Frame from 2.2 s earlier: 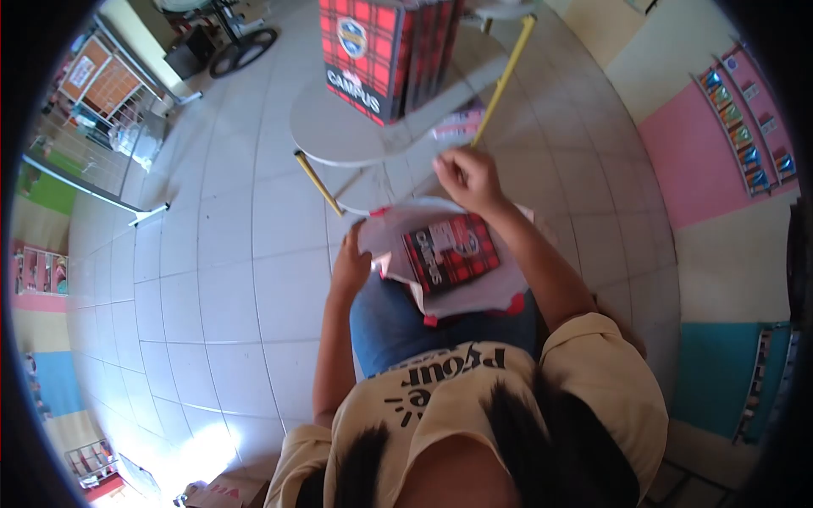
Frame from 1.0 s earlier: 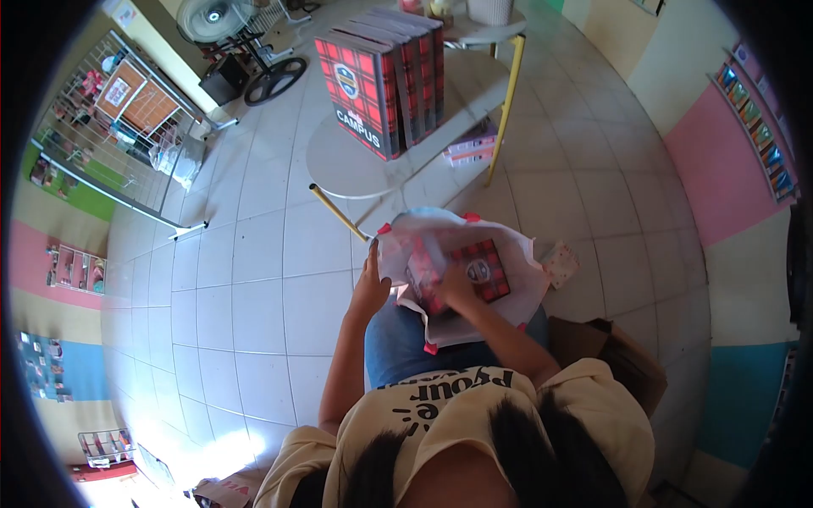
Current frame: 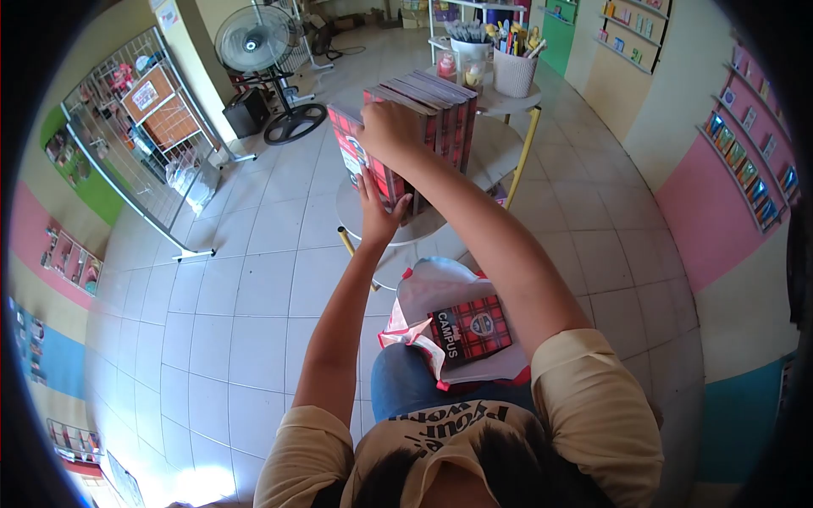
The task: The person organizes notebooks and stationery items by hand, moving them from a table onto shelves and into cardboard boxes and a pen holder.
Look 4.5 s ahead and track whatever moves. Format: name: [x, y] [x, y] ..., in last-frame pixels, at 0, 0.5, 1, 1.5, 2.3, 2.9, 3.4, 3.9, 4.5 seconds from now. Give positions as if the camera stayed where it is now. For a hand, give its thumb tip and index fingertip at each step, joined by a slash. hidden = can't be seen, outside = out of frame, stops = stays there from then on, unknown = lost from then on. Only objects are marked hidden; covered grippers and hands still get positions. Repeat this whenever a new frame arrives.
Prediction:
floral tote bag with pink handles: [447, 317] [447, 317] [447, 317] [447, 317] [473, 334] [403, 337] [323, 384] [336, 367] [381, 323]
red plaid Campus notebook pack with label: [362, 159] [389, 152] [397, 140] [392, 164] stops
stack of red plaid Campus notebook packs: [470, 330] [470, 330] [469, 328] [461, 340] [456, 325] [548, 344] [545, 325] [460, 246] [450, 235]
left hand: [412, 198]/[362, 167] [420, 186]/[383, 161] [421, 187]/[387, 163] [416, 313]/[412, 288] [402, 321]/[408, 288] [297, 373]/[312, 352] [230, 397]/[240, 381] [297, 388]/[303, 385] [403, 255]/[393, 253]
right hand: [368, 126]/[373, 120] [520, 257]/[514, 263] [481, 327]/[505, 322] [482, 331]/[499, 314] [459, 332]/[480, 319] [589, 346]/[602, 318] [589, 334]/[582, 326] [468, 250]/[466, 253] [439, 238]/[450, 239]

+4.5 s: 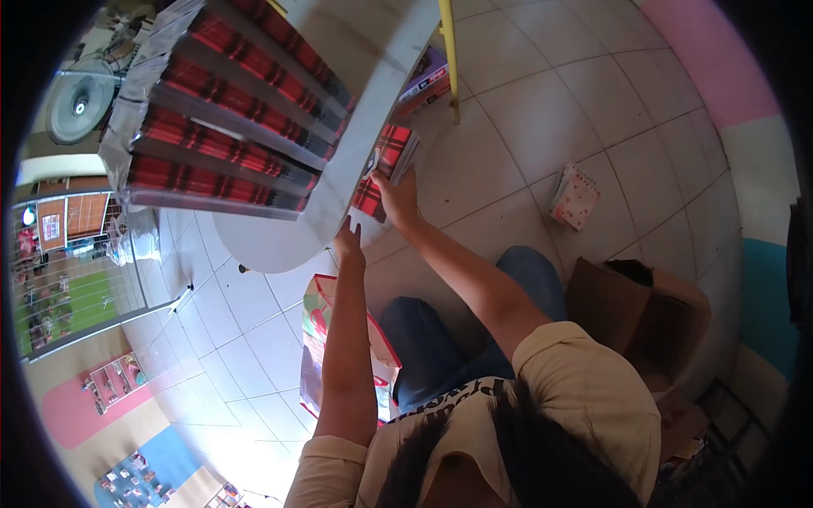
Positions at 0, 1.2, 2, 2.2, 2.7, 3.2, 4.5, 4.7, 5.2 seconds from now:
small notepad with pink dots: [574, 197] [574, 197] [574, 197] [572, 198] [545, 204] [545, 91] [323, 34] stops
pale blue-white spiral notepad: hidden hidden hidden hidden hidden [477, 178] [518, 48] outside outside
white heart-patterned notebook: hidden hidden hidden hidden hidden hidden [452, 116] [442, 121] [425, 116]
left hand: [342, 213]/[333, 209] [319, 207]/[329, 204] [345, 215]/[326, 216] [469, 219]/[470, 203] [537, 191]/[522, 196] [472, 197]/[458, 186] [472, 122]/[429, 124] [459, 132]/[418, 134] [436, 124]/[401, 129]
right hand: [374, 172]/[391, 161] [399, 160]/[407, 146] [564, 176]/[599, 195] [578, 183]/[590, 202] [552, 189]/[554, 192] [561, 69]/[556, 70] [537, 36]/[535, 32] outside outside

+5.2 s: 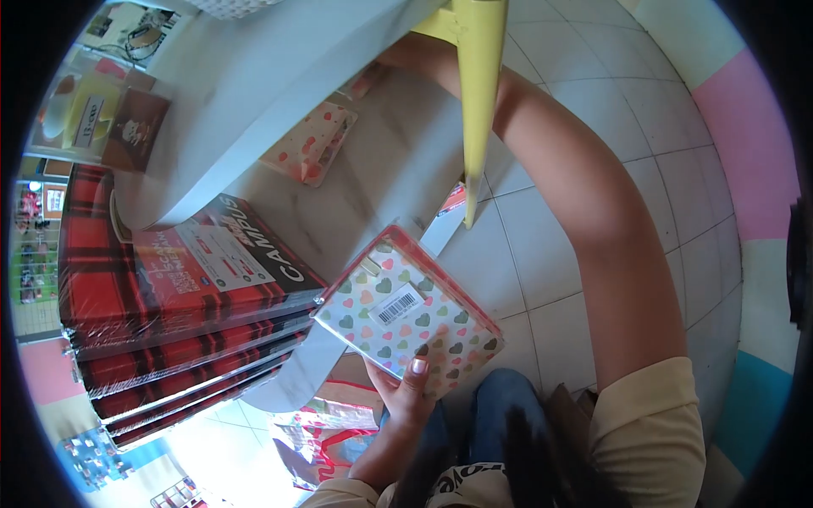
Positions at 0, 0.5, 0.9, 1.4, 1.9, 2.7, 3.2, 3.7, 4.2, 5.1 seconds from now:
small notepad with pink dots: [311, 142] [281, 129] [288, 139] [288, 139] [288, 139] [288, 139] [288, 139] [288, 139] [288, 139] hidden
pale blue-white spiral notepad: [362, 81] [336, 54] [314, 64] [347, 78] [347, 78] [347, 78] [347, 78] [347, 78] [347, 78] hidden
white heart-patterned notebook: [409, 314] [409, 317] [406, 317] [415, 289] [453, 281] [408, 91] stops
pink patterned notebook: hidden hidden hidden hidden [407, 317] [406, 271] [382, 259] [383, 243] [343, 183] [365, 210]
blue cartoon spiral notepad: hidden hidden hidden hidden [368, 338] [349, 328] [379, 335] [379, 326] [379, 373] [348, 100]
left hand: [411, 363]/[380, 320] [410, 365]/[378, 323] [410, 367]/[373, 324] [429, 357]/[377, 308] [432, 345]/[380, 319] [391, 320]/[365, 303] [381, 331]/[354, 310] [383, 334]/[356, 306] [383, 398]/[344, 367] [306, 100]/[282, 89]
right hand: [327, 99]/[318, 79] [309, 135]/[292, 109] [319, 100]/[310, 77] [482, 302]/[483, 247] [513, 292]/[503, 262] [459, 67]/[470, 46] [447, 256]/[457, 246] [408, 300]/[432, 239] [348, 230]/[358, 210] [530, 348]/[529, 335]

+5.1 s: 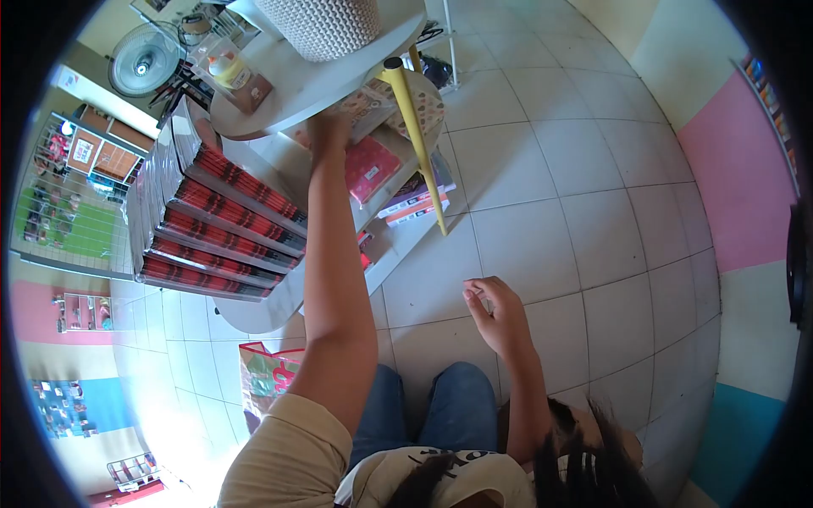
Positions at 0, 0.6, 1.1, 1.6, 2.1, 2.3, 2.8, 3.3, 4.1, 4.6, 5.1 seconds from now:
floral tote bag with pink handles: [267, 375] [267, 375] [286, 427] [274, 411] [278, 424] [276, 423] [237, 409] [244, 466] [282, 476] [302, 464] [312, 464]
blue cartoon spiral notepad: [362, 108] [340, 123] [340, 123] [340, 123] [340, 123] [340, 123] hidden hidden hidden hidden hidden
open brown cardboard box: [589, 444] [589, 444] [589, 444] [569, 463] [592, 432] [593, 390] [590, 364] stops
left hand: [334, 104]/[319, 94] [365, 411]/[359, 386] [325, 432]/[317, 415] [282, 446]/[282, 441] [298, 456]/[310, 455] [306, 460]/[322, 458] [230, 448]/[225, 442] outside/[246, 506] [312, 495]/[284, 478] [334, 482]/[327, 484] [340, 492]/[340, 485]
right hand: [469, 293]/[471, 285] [476, 356]/[487, 348] [376, 467]/[386, 451] [510, 483]/[541, 480] [534, 458]/[553, 449] [550, 446]/[568, 432] [388, 428]/[384, 416] [254, 484]/[213, 499] [317, 500]/[302, 497] [339, 494]/[346, 473] [369, 484]/[367, 473]

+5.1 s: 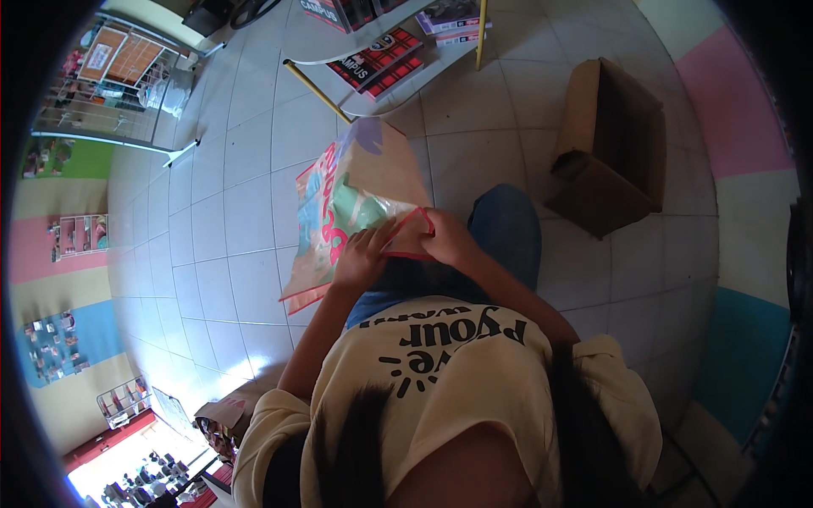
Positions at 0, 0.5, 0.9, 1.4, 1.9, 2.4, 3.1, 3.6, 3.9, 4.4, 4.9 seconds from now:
floral tote bag with pink handles: [356, 210] [356, 214] [363, 223] [361, 225] [322, 211] [317, 194] [357, 197] [315, 214] [313, 197] [485, 202] [499, 215]
left hand: [384, 252]/[390, 229] [386, 230]/[376, 197] [393, 262]/[399, 234] [396, 276]/[403, 257] [210, 266]/[207, 268] [191, 265]/[181, 254] [176, 249]/[183, 245] [147, 227]/[155, 223] [138, 204]/[144, 205] [448, 175]/[441, 90] [475, 190]/[510, 106]
right hand: [422, 236]/[420, 222] [415, 239]/[411, 226] [428, 246]/[426, 230] [433, 262]/[433, 244] [454, 119]/[443, 129] [463, 103]/[462, 97] [510, 127]/[505, 121] [445, 196]/[434, 152] [516, 139]/[526, 127] [571, 202]/[576, 183] [554, 215]/[588, 170]

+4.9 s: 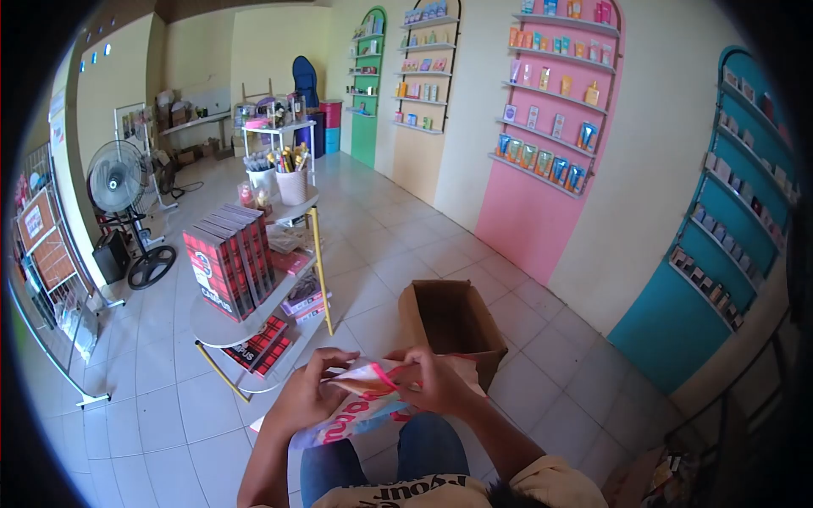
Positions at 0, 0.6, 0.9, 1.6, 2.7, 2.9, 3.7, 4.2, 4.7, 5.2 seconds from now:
floral tote bag with pink handles: [368, 404] [357, 393] [360, 400] [345, 394] [402, 367] [423, 364] [429, 340] [394, 355] [414, 375] [436, 447]
left hand: [351, 396]/[348, 351] [319, 396]/[319, 380] [294, 400]/[297, 386] [278, 362]/[281, 364] [288, 342]/[301, 327] [302, 363]/[318, 344] [416, 359]/[397, 340] [413, 398]/[406, 379] [372, 369]/[380, 360] [442, 480]/[456, 455]
right hand: [398, 392]/[402, 361] [395, 398]/[400, 388] [394, 392]/[393, 383] [432, 371]/[437, 349] [509, 300]/[513, 284] [546, 283]/[544, 267] [462, 348]/[483, 331] [439, 367]/[444, 344] [461, 372]/[464, 340] [454, 431]/[449, 423]

